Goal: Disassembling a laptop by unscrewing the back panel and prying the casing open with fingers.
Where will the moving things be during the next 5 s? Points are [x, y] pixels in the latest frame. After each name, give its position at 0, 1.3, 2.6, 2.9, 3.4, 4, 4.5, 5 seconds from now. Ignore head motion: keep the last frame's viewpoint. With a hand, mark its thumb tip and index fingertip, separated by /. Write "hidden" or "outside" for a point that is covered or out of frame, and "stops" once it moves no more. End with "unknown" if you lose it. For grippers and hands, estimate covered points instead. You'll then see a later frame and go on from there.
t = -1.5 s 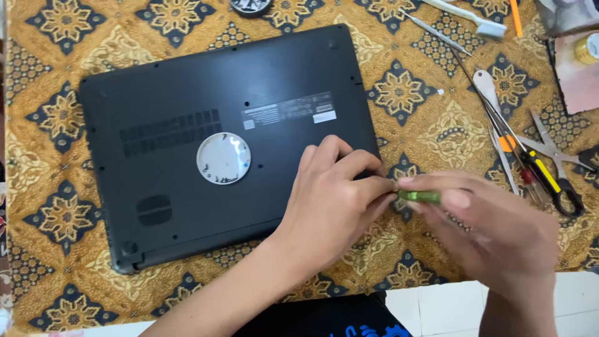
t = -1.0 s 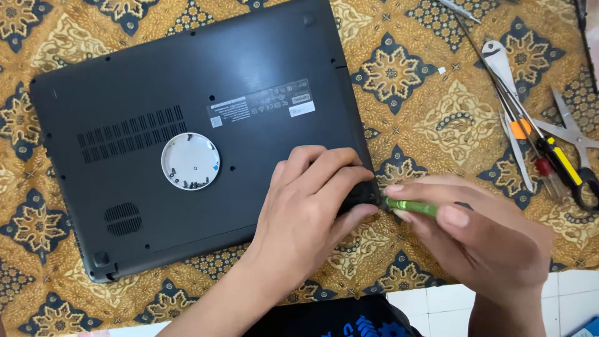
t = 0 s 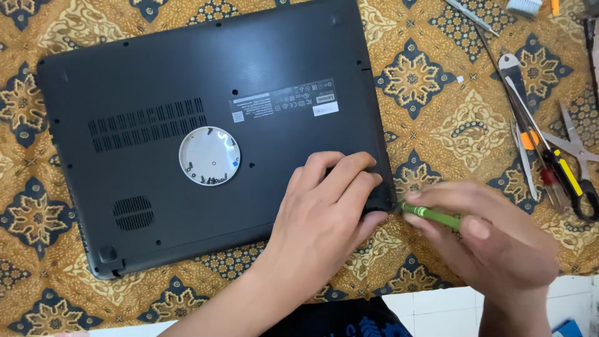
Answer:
green precision screwdriver: [433, 216] [435, 225] [443, 223] [408, 215] [405, 211] [413, 214] hidden hidden
left hand: [381, 218]/[374, 180] [367, 206]/[368, 184] [363, 193]/[352, 190] [365, 202]/[353, 191] [360, 205]/[361, 188] [358, 221]/[361, 187] [363, 228]/[366, 183] [360, 233]/[367, 188]
right hand: [418, 221]/[458, 223] [396, 216]/[430, 219] [408, 232]/[436, 212] [413, 239]/[414, 220] [426, 226]/[449, 242] [450, 233]/[449, 229] [461, 220]/[451, 235] [491, 219]/[432, 207]

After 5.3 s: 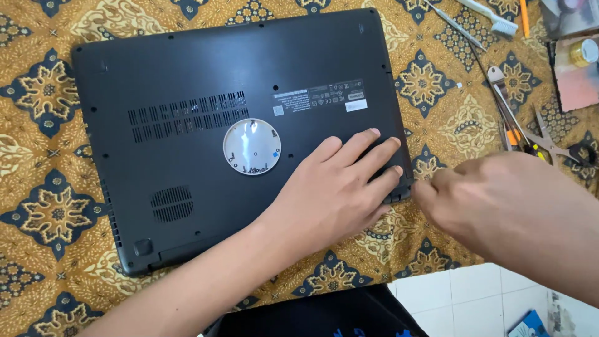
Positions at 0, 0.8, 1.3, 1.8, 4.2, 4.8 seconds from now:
green precision screwdriver: hidden [461, 178] [419, 234] [432, 246] hidden [475, 188]
left hand: [387, 208]/[394, 169] [382, 204]/[402, 192] [377, 208]/[411, 186] [408, 203]/[409, 194] [418, 196]/[404, 151] [394, 224]/[390, 166]
right hand: [462, 196]/[461, 210] [446, 190]/[478, 199] [409, 227]/[411, 193] [416, 229]/[416, 203] [475, 285]/[457, 252] [454, 198]/[458, 176]

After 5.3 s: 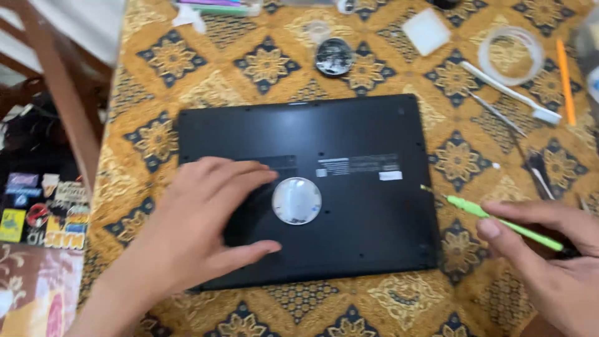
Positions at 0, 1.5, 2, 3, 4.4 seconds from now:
green precision screwdriver: [501, 221] [353, 225] [354, 225] [372, 225] [473, 122]
left hand: [281, 249]/[278, 178] [279, 208]/[271, 185] [267, 201]/[274, 194] [325, 201]/[326, 209] [430, 149]/[431, 143]
right hand: [481, 220]/[487, 202] [340, 226]/[343, 212] [345, 230]/[345, 215] [386, 251]/[383, 226] [456, 144]/[500, 101]

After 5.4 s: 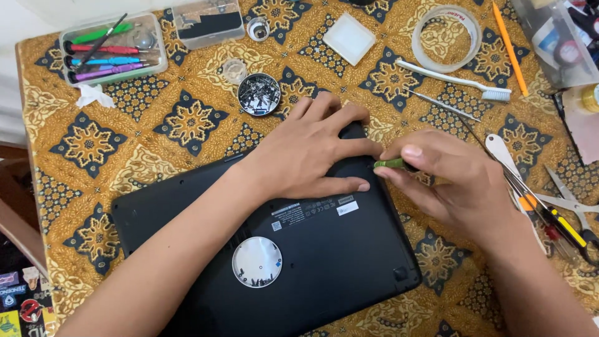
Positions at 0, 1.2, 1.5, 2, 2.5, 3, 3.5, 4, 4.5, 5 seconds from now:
green precision screwdriver: [394, 164] [393, 169] [388, 163] [389, 162] [394, 159] [389, 165] [402, 155] [381, 165] [410, 153] [396, 159]
left hand: [370, 187]/[379, 152] [365, 190]/[370, 143] [363, 190]/[368, 118] [360, 191]/[367, 116] [359, 192]/[367, 114] [359, 191]/[367, 115] [359, 195]/[366, 115] [359, 194]/[366, 114] [357, 196]/[365, 115] [355, 197]/[362, 114]
right hand: [385, 174]/[406, 148] [384, 182]/[402, 153] [389, 180]/[400, 145] [377, 176]/[404, 142] [382, 176]/[390, 143] [378, 181]/[399, 150] [375, 170]/[408, 164] [371, 182]/[391, 147] [384, 171]/[408, 135] [400, 168]/[412, 169]

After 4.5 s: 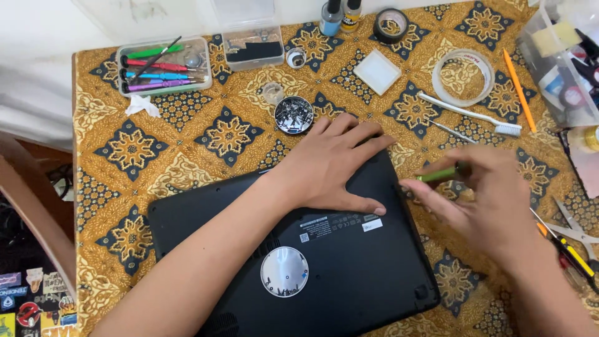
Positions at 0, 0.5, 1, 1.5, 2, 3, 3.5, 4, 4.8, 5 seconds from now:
green precision screwdriver: [435, 175] [421, 180] [408, 184] hidden hidden [406, 190] [438, 181] [373, 284] [316, 278] [315, 278]
left hand: [385, 212]/[393, 139] [384, 213]/[391, 138] [383, 214]/[390, 138] [384, 214]/[389, 140] [379, 218]/[384, 137] [376, 217]/[381, 137] [377, 218]/[383, 136] [340, 207]/[343, 157] [225, 216]/[229, 205] [224, 216]/[229, 206]
right hand: [409, 190]/[434, 159] [423, 190]/[435, 191] [418, 187]/[446, 191] [437, 190]/[429, 195] [440, 183]/[430, 190] [423, 187]/[436, 191] [416, 193]/[434, 180] [358, 292]/[362, 277] [302, 278]/[301, 272] [303, 276]/[301, 272]

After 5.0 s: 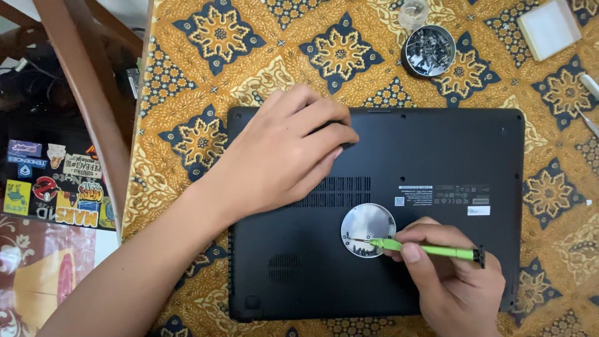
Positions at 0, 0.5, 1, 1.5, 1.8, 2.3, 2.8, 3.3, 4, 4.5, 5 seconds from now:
green precision screwdriver: [424, 248] [473, 258] [511, 308] outside outside outside outside outside outside outside outside
left hand: [338, 147]/[349, 137] [382, 269]/[396, 229] [422, 285]/[406, 266] outside outside [467, 333]/[457, 316] [456, 311]/[443, 306] [448, 309]/[445, 301] [437, 317]/[433, 299] [374, 252]/[360, 229] [349, 210]/[351, 199]
right hand: [411, 242]/[402, 236] [470, 255]/[454, 244] [482, 296]/[480, 279] outside outside outside/[509, 334] outside/[512, 332] outside outside [472, 333]/outside [484, 330]/outside

